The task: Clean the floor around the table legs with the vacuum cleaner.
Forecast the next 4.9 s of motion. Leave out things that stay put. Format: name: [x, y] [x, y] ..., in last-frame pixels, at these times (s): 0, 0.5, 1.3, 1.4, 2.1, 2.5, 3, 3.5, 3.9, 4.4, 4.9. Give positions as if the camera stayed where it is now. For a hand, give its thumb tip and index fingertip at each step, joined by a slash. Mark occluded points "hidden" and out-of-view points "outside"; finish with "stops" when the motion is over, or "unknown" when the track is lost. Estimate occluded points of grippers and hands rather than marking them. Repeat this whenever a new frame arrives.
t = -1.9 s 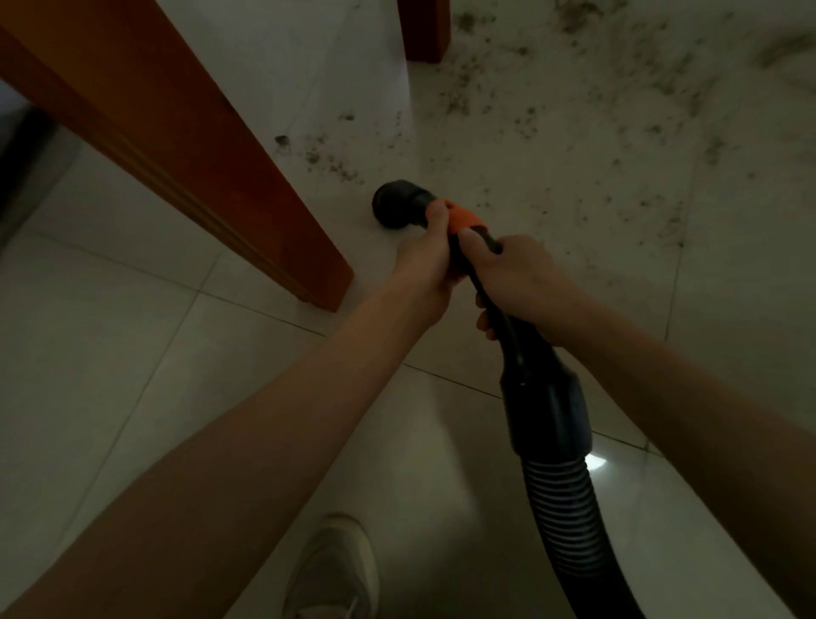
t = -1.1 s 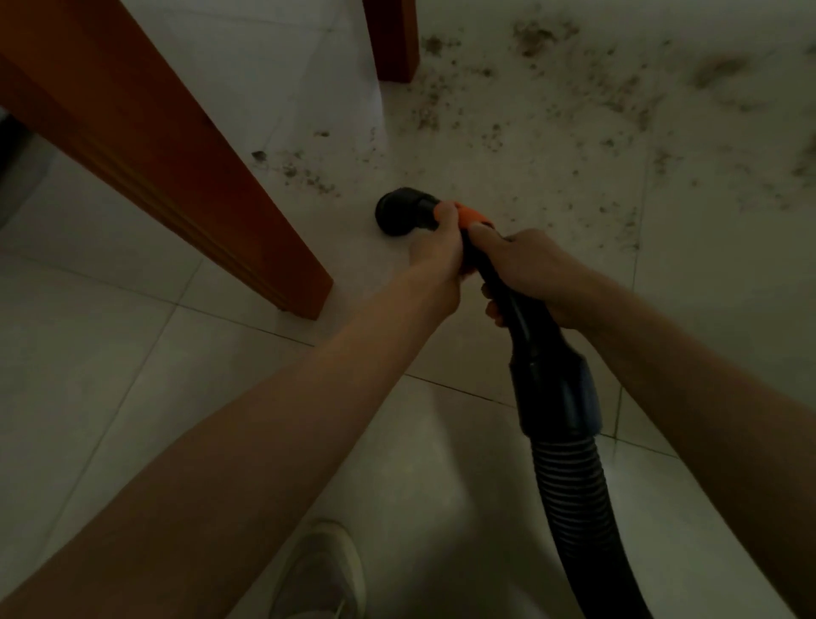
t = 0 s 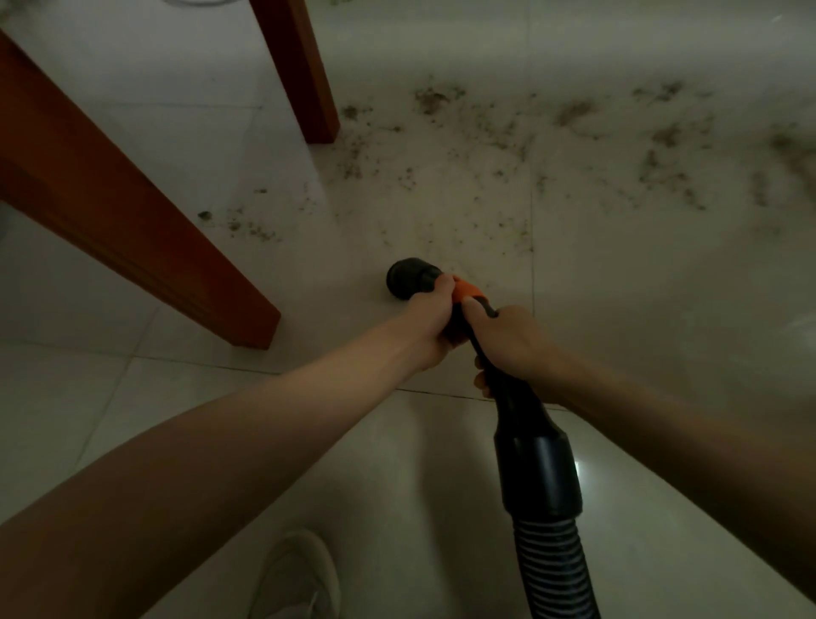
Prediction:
black vacuum hose with orange-trimmed handle and nozzle: [520, 411] [633, 397] [693, 433] [685, 419] [661, 347] [654, 337] [644, 311] [645, 324] [649, 301] [636, 300] [622, 306]
left hand: [449, 277]/[456, 297] [565, 265]/[556, 293] [600, 287]/[608, 314] [619, 272]/[619, 297] [586, 242]/[587, 262] [623, 219]/[606, 250] [604, 207]/[596, 237] [592, 213]/[587, 243] [583, 200]/[585, 226] [573, 202]/[576, 227] [562, 215]/[566, 227]
right hand: [459, 299]/[469, 344] [582, 293]/[587, 338] [621, 309]/[626, 357] [631, 298]/[631, 346] [600, 246]/[593, 292] [624, 235]/[610, 281] [603, 216]/[587, 258] [597, 226]/[583, 272] [587, 206]/[582, 252] [577, 209]/[572, 253] [560, 215]/[557, 258]

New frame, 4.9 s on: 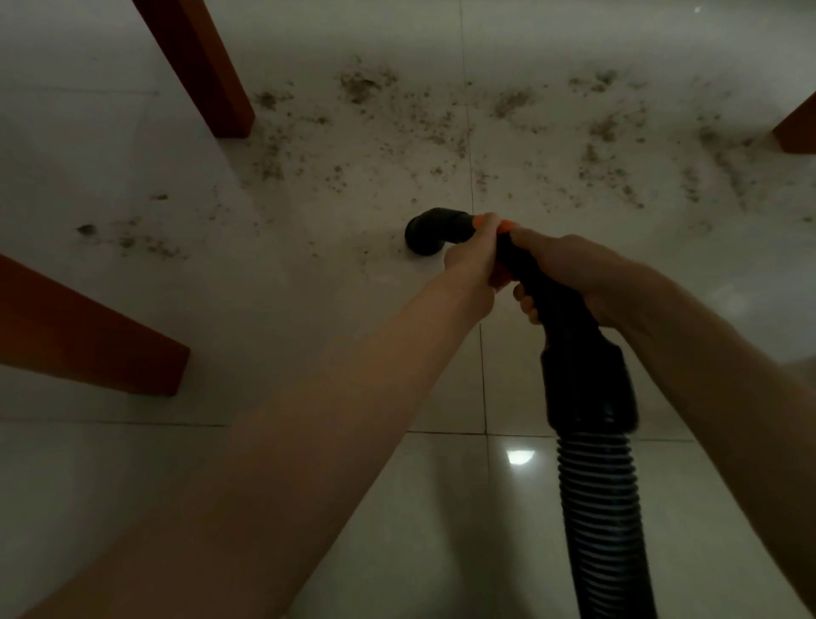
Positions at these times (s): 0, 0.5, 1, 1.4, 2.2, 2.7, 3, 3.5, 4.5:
black vacuum hose with orange-trimmed handle and nozzle: [573, 332] [584, 355] [558, 363] [511, 345] [525, 400] [471, 352] [512, 372] [477, 361] [432, 324]
left hand: [505, 226]/[510, 241] [500, 239]/[515, 255] [477, 246]/[492, 263] [449, 224]/[462, 247] [440, 263]/[460, 288] [414, 226]/[422, 249] [435, 249]/[450, 272] [389, 240]/[410, 264] [370, 217]/[376, 232]
right hand: [502, 233]/[501, 280] [507, 250]/[508, 301] [479, 258]/[482, 311] [447, 243]/[455, 288] [440, 291]/[453, 340] [413, 250]/[423, 294] [434, 269]/[446, 319] [389, 261]/[405, 315] [357, 228]/[362, 278]

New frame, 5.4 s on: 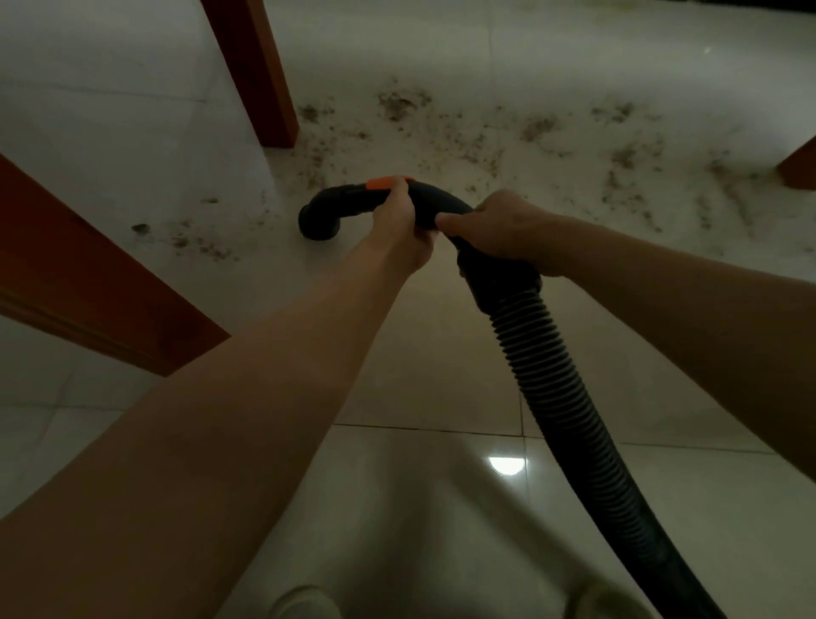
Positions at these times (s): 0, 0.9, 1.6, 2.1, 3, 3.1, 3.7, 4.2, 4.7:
black vacuum hose with orange-trimmed handle and nozzle: [488, 268] [454, 236] [415, 257] [384, 262] [339, 269] [334, 267] [305, 249] [292, 242] [319, 223]
left hand: [402, 177]/[410, 195] [386, 166]/[395, 182] [340, 193]/[345, 211] [304, 201]/[310, 218] [264, 197]/[267, 217] [256, 198]/[260, 219] [228, 186]/[236, 206] [203, 184]/[211, 206] [218, 187]/[225, 203]
right hand: [433, 220]/[458, 244] [407, 194]/[429, 211] [362, 220]/[381, 237] [324, 230]/[347, 245] [274, 222]/[292, 238] [269, 223]/[285, 240] [257, 206]/[264, 226] [239, 205]/[244, 223] [257, 198]/[277, 207]

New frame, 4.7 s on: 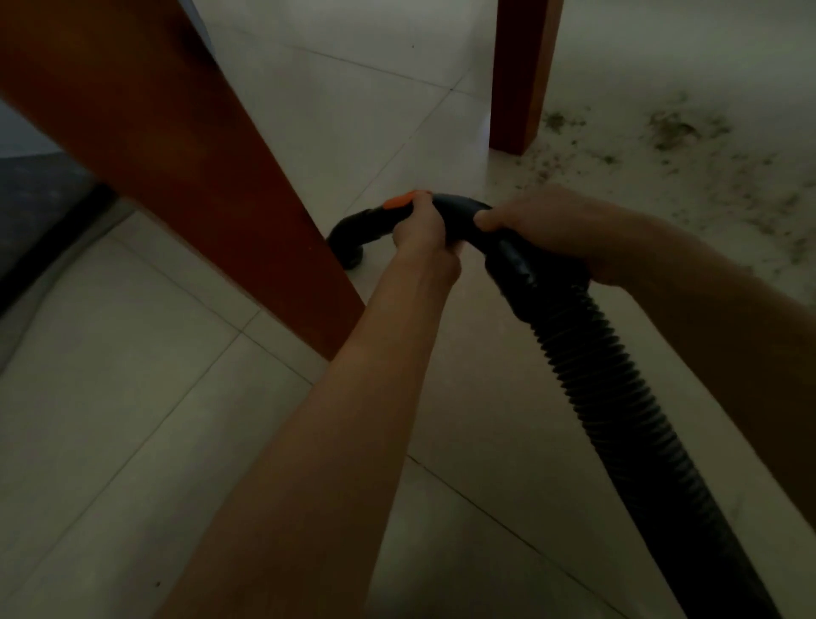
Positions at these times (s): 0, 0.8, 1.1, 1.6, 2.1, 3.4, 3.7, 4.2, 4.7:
black vacuum hose with orange-trimmed handle and nozzle: [527, 265] [585, 305] [593, 300] [557, 264] [519, 240] [667, 309] [614, 279] [632, 261] [609, 279]
left hand: [436, 192]/[434, 208] [518, 208]/[525, 233] [555, 193]/[546, 224] [530, 168]/[525, 194] [492, 155]/[484, 179] [597, 203]/[579, 221] [601, 176]/[589, 202] [595, 167]/[586, 184] [620, 166]/[618, 192]
right hand: [474, 221]/[492, 240] [544, 254]/[553, 274] [569, 231]/[563, 257] [538, 200]/[537, 225] [500, 180]/[500, 204] [625, 238]/[613, 268] [612, 206]/[605, 235] [614, 195]/[605, 222] [635, 198]/[630, 211]

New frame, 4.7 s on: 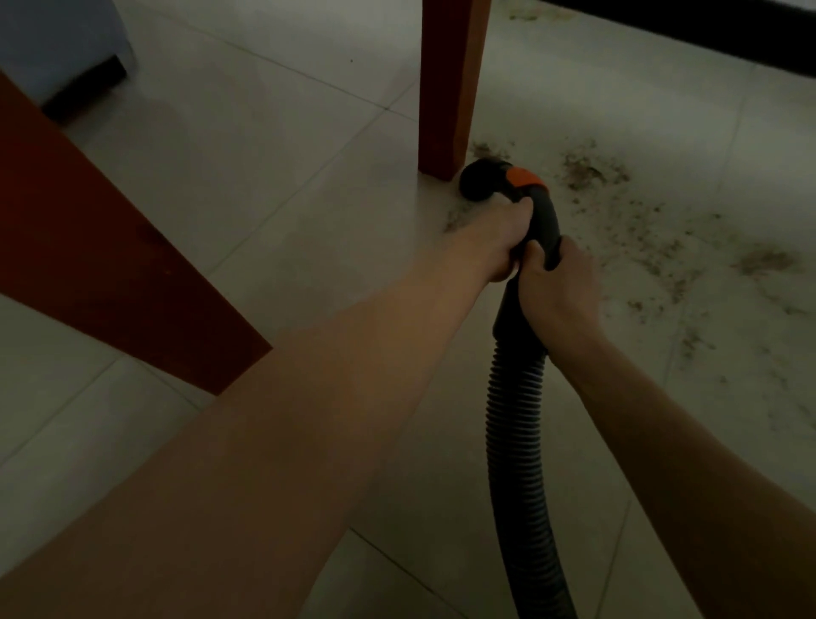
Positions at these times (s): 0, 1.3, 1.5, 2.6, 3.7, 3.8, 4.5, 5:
black vacuum hose with orange-trimmed handle and nozzle: [514, 313] [603, 334] [583, 328] [556, 337] [643, 401] [658, 410] [697, 471] [647, 414]
left hand: [525, 204]/[526, 228] [585, 235]/[571, 247] [584, 238]/[570, 249] [543, 229]/[524, 247] [620, 286]/[588, 291] [619, 288]/[592, 298] [659, 328]/[622, 337] [684, 318]/[662, 323]
right hand: [535, 237]/[533, 248] [592, 265]/[578, 289] [587, 262]/[575, 287] [545, 272]/[530, 294] [634, 340]/[621, 363] [647, 348]/[635, 372] [693, 405]/[665, 424] [686, 350]/[660, 365]

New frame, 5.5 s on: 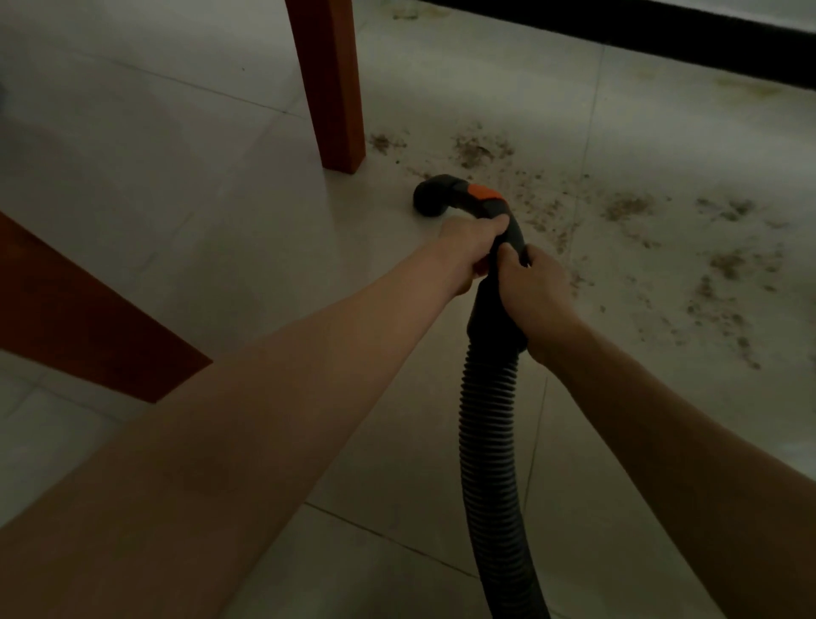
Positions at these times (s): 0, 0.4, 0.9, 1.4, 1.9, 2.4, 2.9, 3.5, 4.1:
black vacuum hose with orange-trimmed handle and nozzle: [492, 309] [493, 286] [484, 261] [465, 233] [469, 296] [515, 404] [584, 491] [506, 451] [569, 486]
left hand: [504, 222]/[489, 235] [494, 209]/[482, 216] [496, 184]/[481, 193] [470, 164]/[451, 173] [468, 202]/[461, 217] [533, 279]/[517, 299] [601, 350]/[577, 360] [532, 310]/[511, 326] [615, 360]/[591, 372]
right hand: [500, 242]/[491, 260] [492, 221]/[481, 241] [491, 200]/[485, 215] [465, 174]/[457, 192] [470, 230]/[464, 245] [521, 343]/[502, 365] [606, 417]/[570, 463] [532, 374]/[503, 418] [611, 427]/[576, 450]

